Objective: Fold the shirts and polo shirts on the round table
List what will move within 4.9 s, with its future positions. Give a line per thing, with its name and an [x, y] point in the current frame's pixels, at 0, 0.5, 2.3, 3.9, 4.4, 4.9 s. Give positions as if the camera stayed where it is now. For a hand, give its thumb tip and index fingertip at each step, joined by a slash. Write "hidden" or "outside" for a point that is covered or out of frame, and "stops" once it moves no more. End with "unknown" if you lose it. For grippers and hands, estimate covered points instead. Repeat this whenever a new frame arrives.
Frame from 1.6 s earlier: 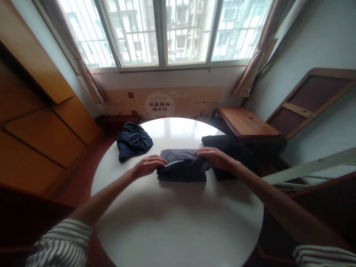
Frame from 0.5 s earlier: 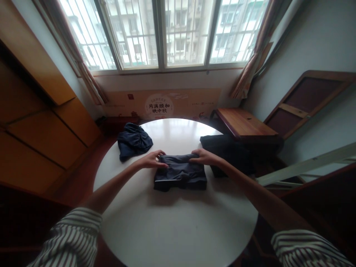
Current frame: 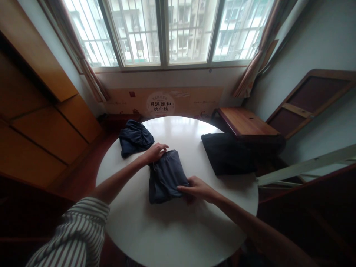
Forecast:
dark gray polo shirt: [169, 177] [165, 175] [172, 168] [177, 166] [168, 151] [166, 150]
left hand: [168, 152]/[169, 149] [164, 150]/[160, 150] [142, 143]/[140, 139] [142, 170]/[143, 161] [122, 106]/[121, 103] [148, 134]/[146, 133]
right hand: [176, 189]/[182, 194] [172, 196]/[188, 203] [201, 176]/[200, 176] [223, 153]/[216, 150] unknown

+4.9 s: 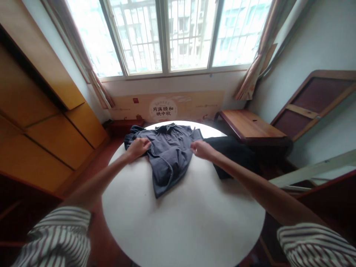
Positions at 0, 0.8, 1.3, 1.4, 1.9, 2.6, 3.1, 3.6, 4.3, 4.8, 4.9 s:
dark gray polo shirt: [170, 154] [172, 161] [172, 159] [172, 159] [174, 158] [172, 179] [172, 180] [170, 184] [173, 184] stops
left hand: [151, 139]/[150, 137] [136, 169]/[138, 169] [143, 176]/[145, 178] [140, 175]/[141, 179] [139, 178]/[140, 177] [132, 138]/[131, 137] [127, 130]/[126, 130] [162, 143]/[163, 143] [170, 150]/[167, 143] stops
right hand: [189, 145]/[189, 141] [216, 174]/[212, 178] [207, 196]/[197, 196] [212, 195]/[202, 195] [220, 193]/[211, 192] [166, 201]/[172, 198] [139, 240]/[139, 233] [178, 142]/[179, 143] unknown

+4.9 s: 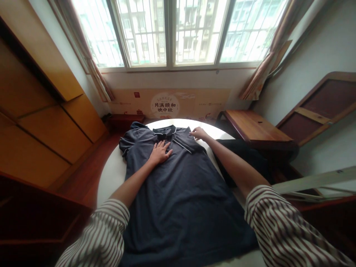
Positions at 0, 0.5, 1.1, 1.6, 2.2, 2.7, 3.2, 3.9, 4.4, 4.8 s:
dark gray polo shirt: [176, 187] [172, 185] [174, 183] [175, 186] [173, 187] [174, 186] [172, 181] [173, 182] [179, 201] [181, 207]
left hand: [172, 150]/[170, 143] [170, 151]/[172, 146] [125, 142]/[120, 145] [145, 141]/[147, 138] [138, 144]/[137, 142] [144, 134]/[141, 135] [142, 132]/[140, 130] [139, 122]/[139, 124] [101, 175]/[106, 175] [117, 194]/[121, 198]
right hand: [189, 134]/[192, 135] [193, 127]/[193, 127] [153, 200]/[148, 182] outside/[134, 223] unknown

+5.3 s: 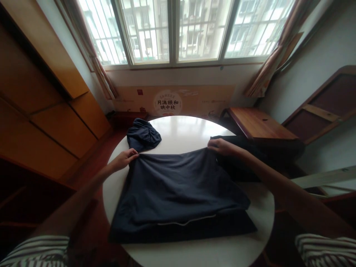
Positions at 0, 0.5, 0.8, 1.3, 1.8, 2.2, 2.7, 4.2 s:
dark gray polo shirt: [179, 194] [170, 166] [170, 165] [170, 167] stops
left hand: [140, 156]/[138, 157] [143, 140]/[141, 140] [138, 186]/[143, 179] [123, 187]/[130, 187] [137, 145]/[135, 147] [151, 144]/[152, 143] [152, 159]/[152, 150] [140, 140]/[136, 142]
right hand: [207, 148]/[209, 150] [201, 140]/[199, 139] [213, 186]/[203, 177] [223, 189]/[215, 192] [157, 198]/[155, 193] [167, 166]/[165, 165] [188, 150]/[190, 144] [202, 140]/[201, 139]

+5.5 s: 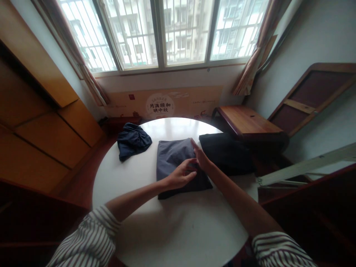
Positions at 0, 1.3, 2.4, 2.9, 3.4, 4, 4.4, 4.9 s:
left hand: [198, 173]/[199, 159] [194, 185]/[199, 180] [187, 188]/[189, 181] [185, 191]/[182, 188] [200, 205]/[210, 191] [164, 157]/[159, 151] [169, 160]/[158, 150] [169, 154]/[161, 146]
right hand: [186, 145]/[185, 144] [186, 139]/[187, 138] [159, 150]/[158, 145] [162, 147]/[162, 142] [178, 143]/[182, 138] [182, 171]/[181, 160] [191, 163]/[196, 150] [189, 155]/[190, 156]

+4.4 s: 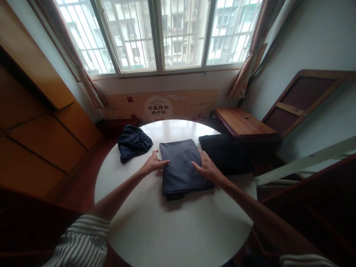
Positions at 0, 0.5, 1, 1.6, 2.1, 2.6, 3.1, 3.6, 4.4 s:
dark gray polo shirt: [184, 168] [183, 167] [180, 176] [177, 199] [173, 123] [178, 188] [173, 176] [172, 170] [172, 172]
left hand: [170, 162]/[159, 152] [170, 156]/[162, 148] [165, 174]/[165, 156] [147, 175]/[145, 160] [155, 136]/[148, 123] [154, 211]/[167, 197] [152, 188]/[156, 177] [154, 161]/[150, 158] [164, 158]/[167, 155]
right hand: [192, 164]/[196, 152] [189, 156]/[191, 157] [191, 155]/[191, 155] [200, 169]/[196, 163] [194, 132]/[194, 120] [205, 207]/[195, 198] [193, 175]/[191, 178] [186, 158]/[188, 153] [167, 183]/[164, 171]

